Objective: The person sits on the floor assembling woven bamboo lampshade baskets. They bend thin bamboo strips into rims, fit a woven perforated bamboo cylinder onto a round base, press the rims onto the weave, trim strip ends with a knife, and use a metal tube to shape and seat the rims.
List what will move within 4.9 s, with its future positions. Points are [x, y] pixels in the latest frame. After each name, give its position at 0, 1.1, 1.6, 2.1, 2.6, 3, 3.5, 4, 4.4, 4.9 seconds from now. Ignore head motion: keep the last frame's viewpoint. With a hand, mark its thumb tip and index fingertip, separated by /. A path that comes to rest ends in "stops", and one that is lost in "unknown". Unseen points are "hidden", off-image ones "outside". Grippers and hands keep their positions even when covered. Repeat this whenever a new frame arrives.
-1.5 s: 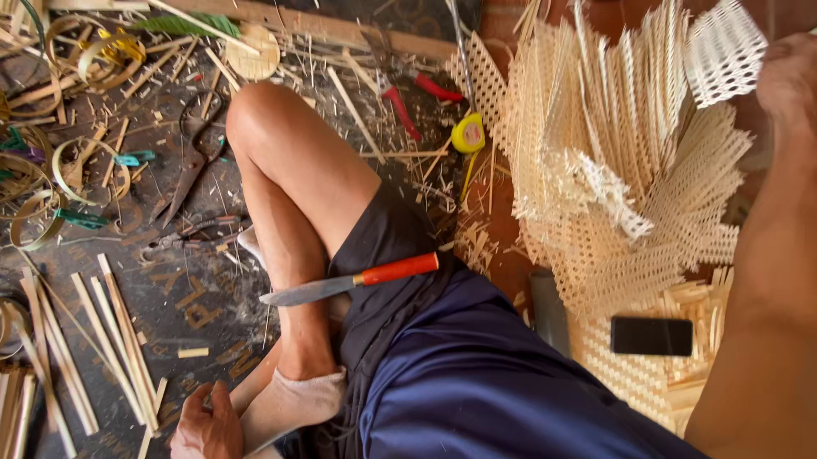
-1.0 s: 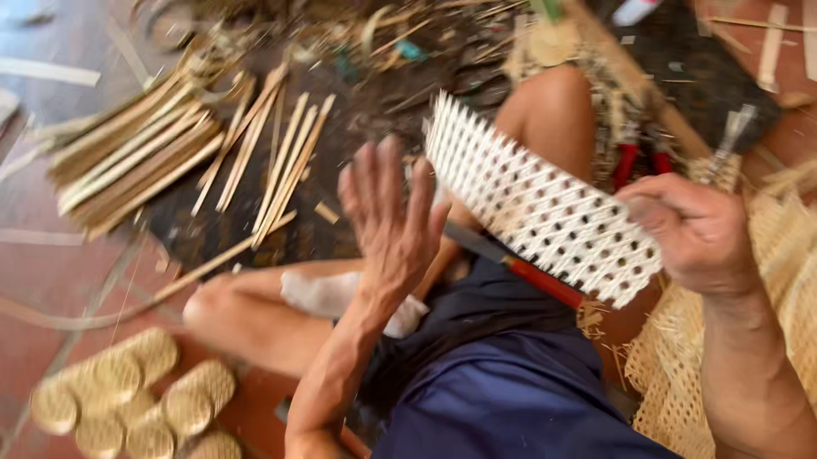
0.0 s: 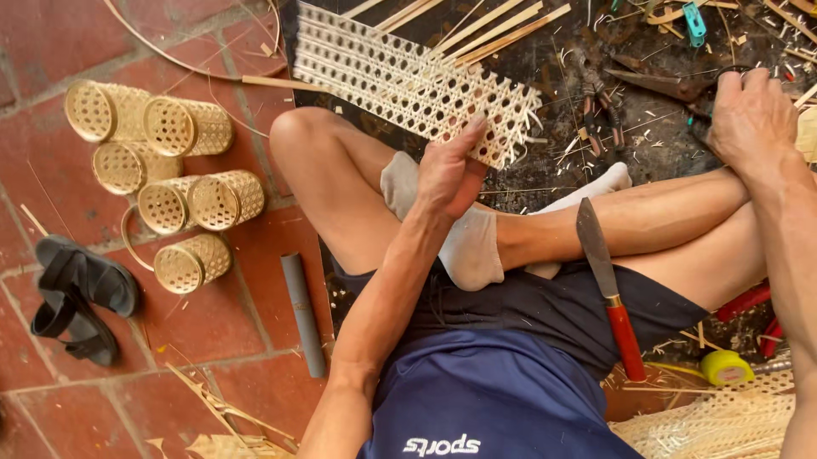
woven perforated bamboo sheet: [411, 84] [414, 44] [413, 62] [425, 90] [414, 109] [409, 77] [411, 61] [565, 221] [483, 232] [517, 240]
large metal scissors: [683, 92] [580, 110] [576, 118] [588, 127] [586, 128] [675, 88] [743, 96] [663, 88] stops
left hand: [474, 124]/[483, 114] [547, 52]/[548, 39] [542, 68]/[543, 57] [543, 105]/[542, 86] [534, 127]/[535, 116] [499, 90]/[512, 77] [492, 125]/[492, 125] [376, 144]/[391, 126] [423, 178]/[419, 151] [474, 252]/[463, 238]
right hand: [716, 109]/[730, 91] [582, 173]/[556, 105] [558, 170]/[547, 132] [581, 160]/[548, 139] [577, 143]/[544, 137] [641, 132]/[682, 95] [697, 109]/[732, 78] [625, 236]/[634, 198] [549, 261]/[546, 243] [538, 221]/[535, 199]

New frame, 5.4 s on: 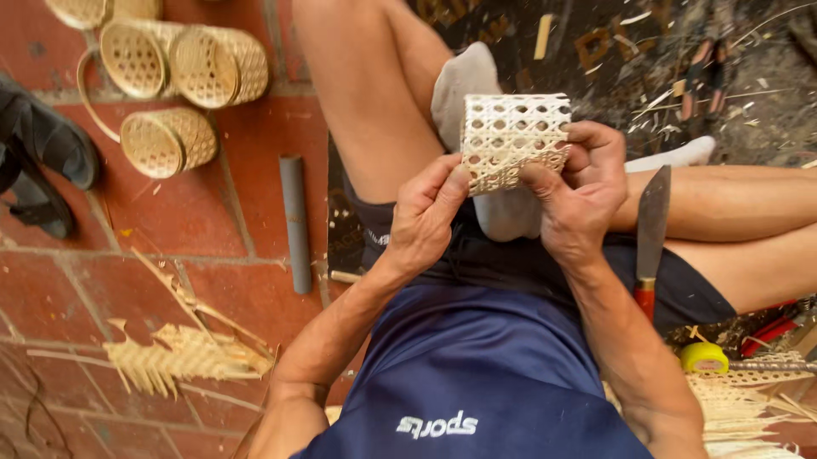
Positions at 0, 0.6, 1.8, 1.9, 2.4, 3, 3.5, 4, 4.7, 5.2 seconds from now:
woven perforated bamboo sheet: [513, 140] [500, 141] [488, 122] [484, 126] [476, 113] [472, 104] [458, 130] [453, 122] [491, 97] [493, 103]
tan bamboo rim ring: hidden hidden hidden hidden hidden hidden hidden hidden [547, 107] [510, 99]
left hand: [464, 175]/[473, 147] [474, 194]/[498, 170] [471, 176]/[473, 153] [472, 178]/[475, 159] [462, 163]/[462, 158] [458, 175]/[403, 100] [459, 171]/[438, 79] [475, 171]/[435, 69] [512, 147]/[455, 39] [523, 150]/[450, 49]
right hand: [527, 171]/[569, 136] [511, 161]/[536, 129] [507, 162]/[508, 152] [506, 166]/[510, 158] [504, 159]/[500, 147] [490, 139]/[493, 143] outside outside [595, 86]/[588, 52] [556, 93]/[562, 50]

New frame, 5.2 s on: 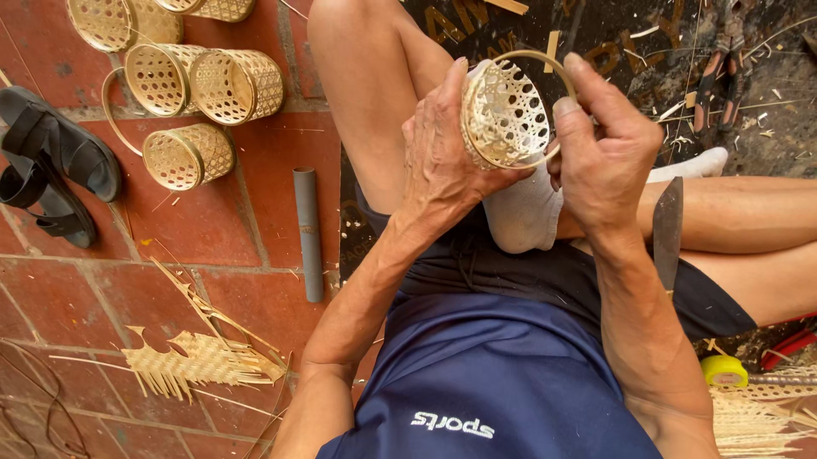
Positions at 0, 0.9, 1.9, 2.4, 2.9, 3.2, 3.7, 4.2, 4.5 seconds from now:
woven perforated bamboo sheet: [502, 115] [503, 140] [488, 136] [468, 155] [474, 162] [470, 155] [606, 24] [649, 37] [649, 37]
tan bamboo rim ring: [518, 110] [532, 136] [485, 136] [464, 157] [474, 175] [500, 146] [546, 95] [594, 42] [594, 42]
greenish bamboo rim ring: hidden hidden hidden hidden hidden hidden [641, 32] [641, 56] [632, 63]
left hand: [532, 160]/[458, 63] [521, 186]/[480, 85] [495, 188]/[453, 98] [484, 203]/[440, 108] [489, 218]/[452, 129] [491, 215]/[443, 130] [586, 115]/outside [517, 63]/[533, 12] [535, 26]/[546, 12]
right hand: [564, 104]/[570, 62] [521, 171]/[538, 150] [462, 200]/[532, 75] [441, 227]/[475, 97] outside outside [681, 30]/[657, 21] [670, 36]/[665, 19] [685, 52]/[688, 32]

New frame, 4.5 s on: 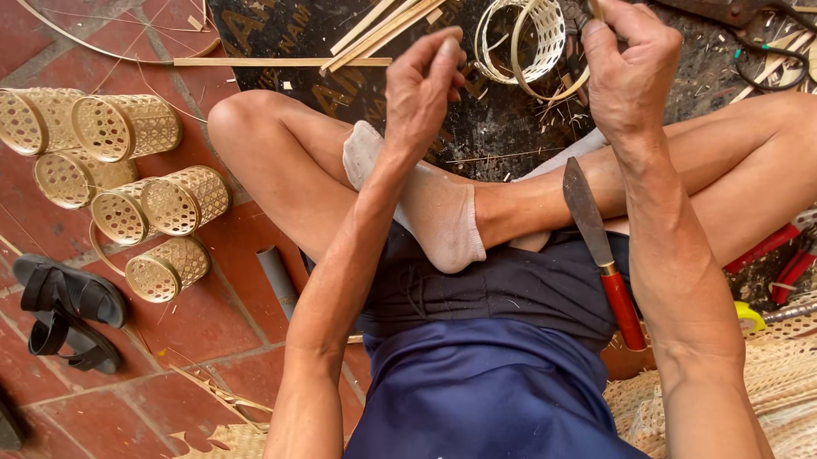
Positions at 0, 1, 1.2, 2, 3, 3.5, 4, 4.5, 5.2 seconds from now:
woven perforated bamboo sheet: [520, 38] [520, 38] [520, 38] [520, 38] [520, 38] [520, 38] [516, 40] [516, 76] [503, 175]
tan bamboo rim ring: [513, 43] hidden hidden hidden hidden hidden hidden hidden [499, 197]
greenish bamboo rim ring: [551, 48] [517, 69] [498, 77] [598, 62] [512, 18] [509, 26] [515, 33] [543, 50] [506, 126]
left hand: [452, 48]/[460, 33] [482, 26]/[501, 2] [496, 58]/[502, 27] [453, 20]/outside outside/[483, 6] outside/[490, 3] outside [485, 102]/[543, 5] [475, 230]/[480, 85]
right hand: [595, 23]/[589, 6] [568, 48]/[559, 54] [545, 62]/[552, 56] [648, 47]/[628, 34] outside/[559, 15] unknown

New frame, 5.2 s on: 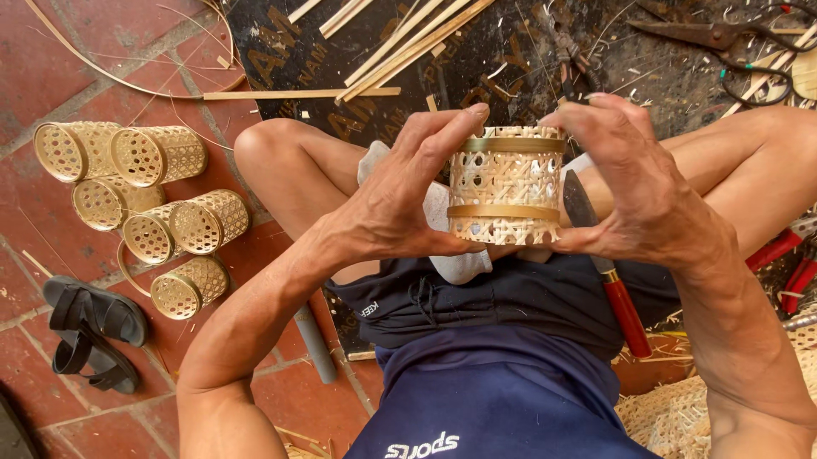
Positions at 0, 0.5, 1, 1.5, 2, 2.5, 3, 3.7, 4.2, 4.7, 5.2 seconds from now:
woven perforated bamboo sheet: [506, 186] [505, 246] [501, 253] [509, 266] [486, 245] [481, 188] [497, 115] [499, 86] [506, 81] [504, 76] [511, 74]
tan bamboo rim ring: [504, 213] [515, 289] [514, 297] [524, 316] [502, 293] [510, 208] hidden hidden hidden hidden hidden
greenish bamboo rim ring: [508, 145] [473, 228] [469, 241] [486, 257] [453, 226] [432, 165] [493, 112] [499, 83] [505, 78] [503, 74] [509, 72]
left hand: [483, 246]/[481, 109] [483, 281]/[500, 261] [498, 282]/[492, 262] [503, 313]/[496, 286] [471, 273]/[479, 256] [471, 211]/[483, 197] [508, 154]/[506, 156] [500, 118]/[494, 127] [503, 115]/[497, 124] [505, 109]/[499, 118] [514, 105]/[502, 115]
right hand: [540, 237]/[561, 114] [560, 274]/[529, 180] [561, 279]/[523, 189] [557, 315]/[528, 208] [553, 320]/[512, 185] [555, 219]/[571, 182] [595, 117]/[593, 91] [517, 70]/[527, 66] [533, 62]/[541, 63] [526, 97]/[528, 71] [530, 108]/[535, 92]

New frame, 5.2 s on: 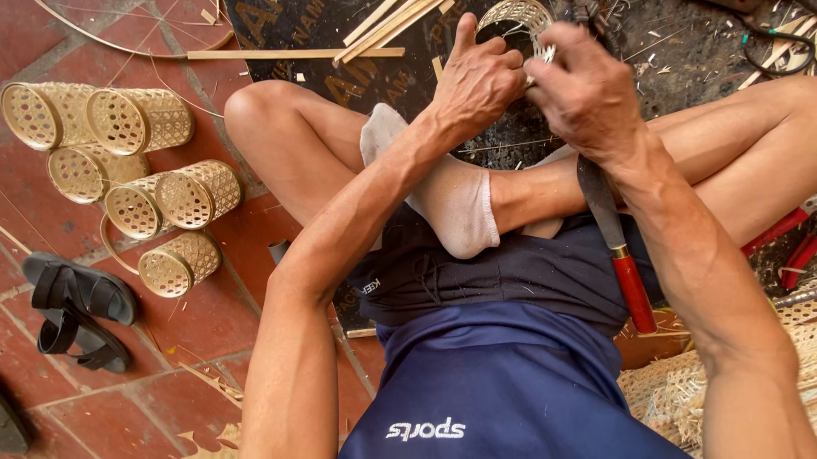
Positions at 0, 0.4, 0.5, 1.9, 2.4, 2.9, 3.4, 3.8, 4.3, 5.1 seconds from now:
woven perforated bamboo sheet: [517, 41] [517, 56] [511, 60] [525, 61] [514, 68] stops
greenish bamboo rim ring: [517, 38] [517, 55] [511, 58] [526, 59] [514, 66] stops
left hand: [516, 77]/[503, 88] [483, 103]/[481, 100] [475, 105]/[468, 106] [490, 111]/[506, 82] [382, 1]/[375, 12] outside [366, 2]/[372, 11] [385, 22]/[385, 17] [379, 25]/[386, 39] outside/[385, 2]
right hand: [534, 79]/[540, 62] [536, 86]/[543, 90] [534, 94]/[545, 97] [552, 119]/[551, 96] [641, 93]/[640, 92] [649, 77]/[645, 75] [661, 67]/[658, 65] [665, 65]/[661, 63] [671, 64]/[666, 63] [623, 205]/[626, 192]

